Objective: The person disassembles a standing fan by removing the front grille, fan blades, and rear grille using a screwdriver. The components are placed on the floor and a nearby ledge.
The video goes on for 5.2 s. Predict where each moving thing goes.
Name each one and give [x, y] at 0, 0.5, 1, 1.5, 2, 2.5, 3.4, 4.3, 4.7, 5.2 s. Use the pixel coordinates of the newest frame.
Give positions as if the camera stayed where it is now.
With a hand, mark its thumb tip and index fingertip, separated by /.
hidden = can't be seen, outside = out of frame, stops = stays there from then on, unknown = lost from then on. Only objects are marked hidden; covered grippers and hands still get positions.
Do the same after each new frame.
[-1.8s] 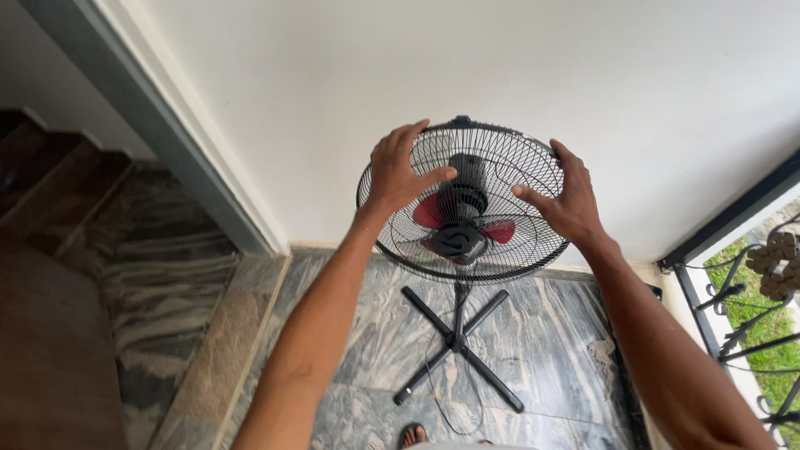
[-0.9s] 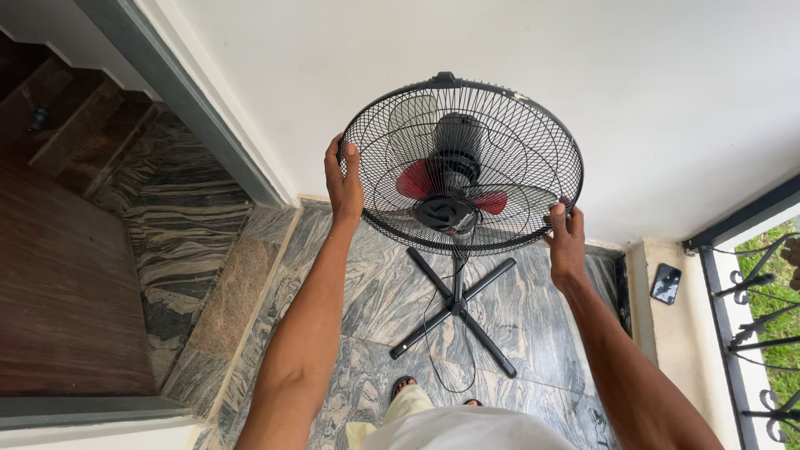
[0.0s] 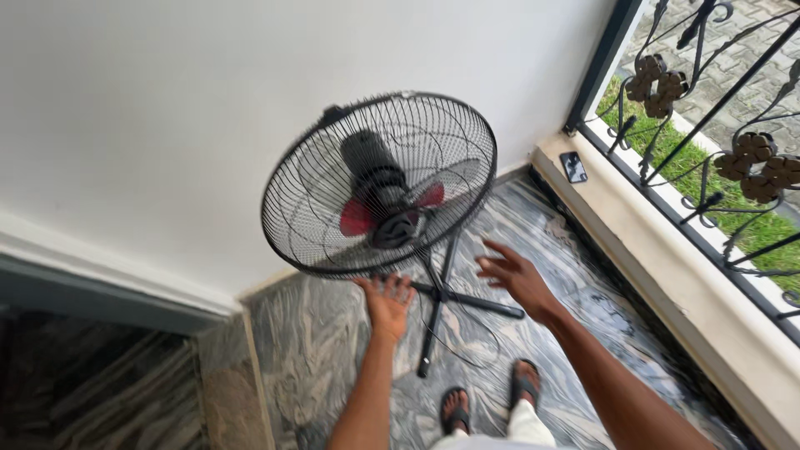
black and yellow screwdriver: hidden hidden outside outside outside outside [632, 243] [555, 122] [549, 59] [498, 48]
left hand: [356, 280]/[378, 273] [535, 250]/[551, 252] outside outside outside outside [521, 262]/[505, 240] [462, 173]/[445, 152] [465, 110]/[455, 86] [358, 95]/[318, 90]
right hand: [487, 264]/[485, 242] [635, 322]/[633, 309] outside outside outside outside [604, 239]/[585, 227] [531, 137]/[522, 126] [529, 67]/[520, 66] [487, 92]/[481, 89]

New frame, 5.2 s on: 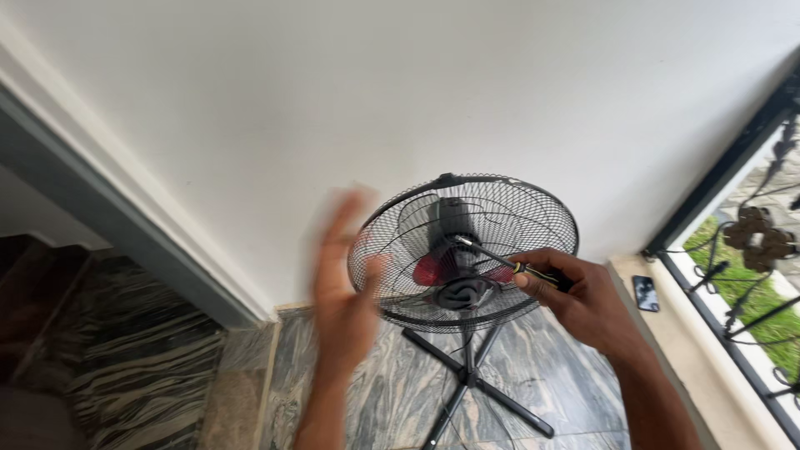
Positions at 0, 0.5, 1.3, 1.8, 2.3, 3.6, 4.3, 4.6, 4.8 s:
black and yellow screwdriver: [519, 266] [546, 238] [523, 221] [510, 209] [493, 200] [447, 217] [442, 225] stops
left hand: [379, 246]/[351, 224] [274, 194]/[245, 182] [289, 195]/[251, 170] [432, 215]/[424, 199] [412, 212]/[410, 205] [376, 240]/[374, 230] stops
right hand: [511, 284]/[512, 272] [539, 247]/[539, 235] [521, 231]/[517, 221] [516, 215]/[516, 205] [499, 208]/[497, 193] [452, 220]/[447, 209] [445, 219]/[444, 220] [444, 228]/[443, 218] [446, 235]/[442, 224]

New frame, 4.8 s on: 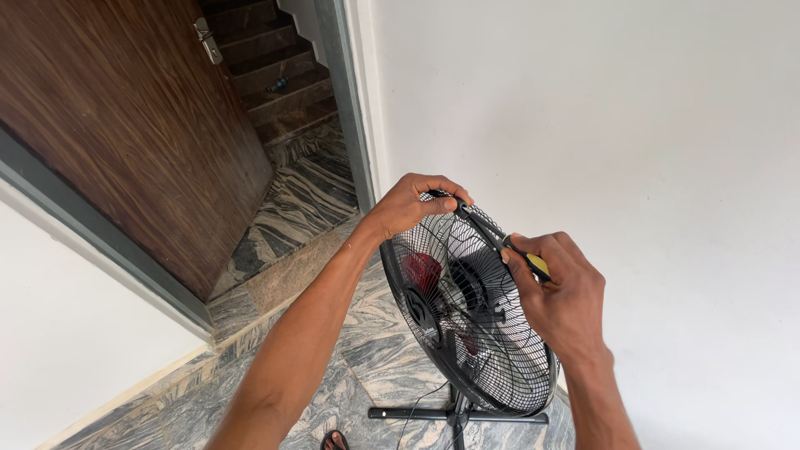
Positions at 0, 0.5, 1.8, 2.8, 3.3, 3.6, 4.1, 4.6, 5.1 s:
right hand: [507, 254]/[514, 243] [541, 238]/[548, 240] [530, 238]/[533, 241] [530, 239]/[531, 245] [531, 239]/[533, 237] [533, 242]/[532, 243] [524, 241]/[524, 241] [522, 250]/[516, 231] [528, 252]/[531, 246]

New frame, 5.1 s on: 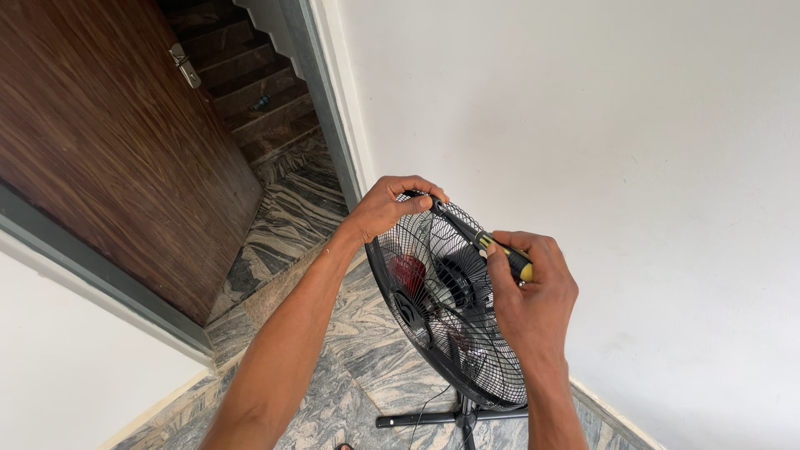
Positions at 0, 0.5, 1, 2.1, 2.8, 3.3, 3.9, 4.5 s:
black and yellow screwdriver: [490, 245] [492, 243] [491, 244] [489, 244] [488, 244] [491, 245] [499, 242] [505, 238]
right hand: [496, 245]/[500, 239] [501, 240]/[503, 239] [499, 245]/[500, 242] [497, 245]/[500, 243] [495, 250]/[499, 247] [508, 243]/[517, 236] [504, 248]/[524, 239] [514, 243]/[527, 239]

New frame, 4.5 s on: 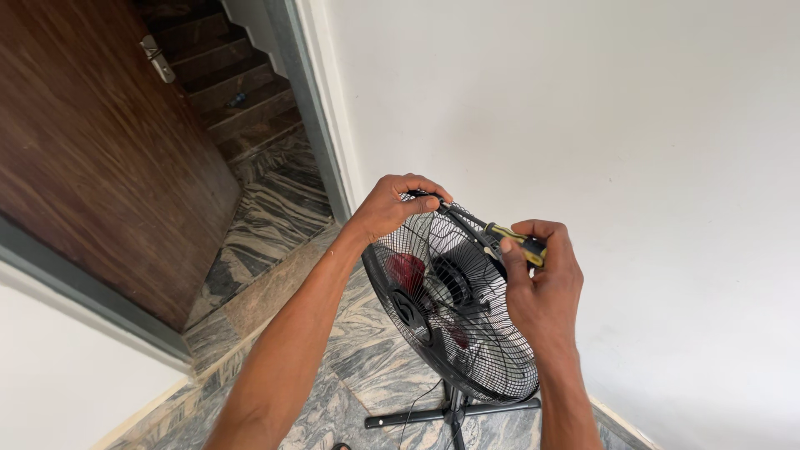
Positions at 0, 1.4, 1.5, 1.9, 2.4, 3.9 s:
black and yellow screwdriver: [499, 234] [527, 227] [528, 218] [532, 226] [536, 239] [533, 244]
left hand: [441, 206]/[447, 201] [470, 198]/[472, 194] [471, 198]/[474, 194] [473, 198]/[476, 195] [476, 202]/[478, 201] [480, 208]/[482, 208]
right hand: [507, 238]/[520, 234] [548, 219]/[559, 224] [541, 223]/[562, 219] [546, 227]/[561, 229] [567, 233]/[568, 244] [556, 241]/[569, 246]

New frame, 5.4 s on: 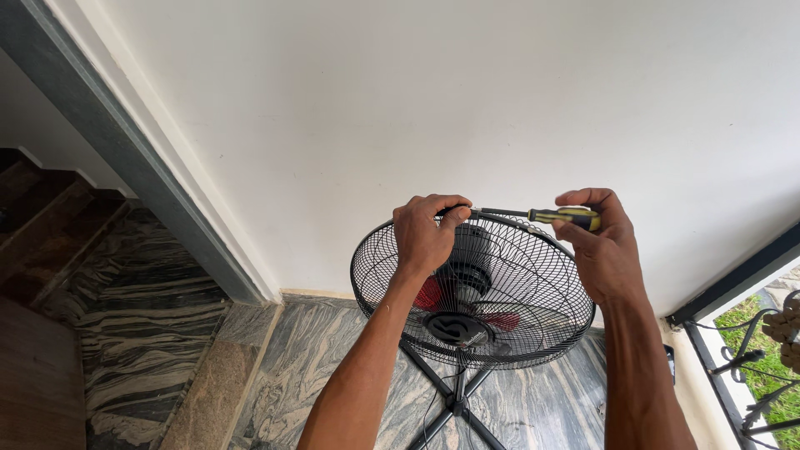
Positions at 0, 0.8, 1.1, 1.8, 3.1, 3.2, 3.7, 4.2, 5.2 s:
black and yellow screwdriver: [540, 215] [541, 212] [542, 214] [541, 215] [540, 214] [541, 216] [539, 215] [540, 218] [639, 293]
right hand: [558, 215]/[568, 202] [558, 209]/[569, 204] [561, 211]/[572, 200] [567, 202]/[573, 202] [567, 207]/[574, 200] [567, 210]/[573, 202] [564, 201]/[568, 202] [567, 204]/[570, 203] [663, 284]/[661, 285]

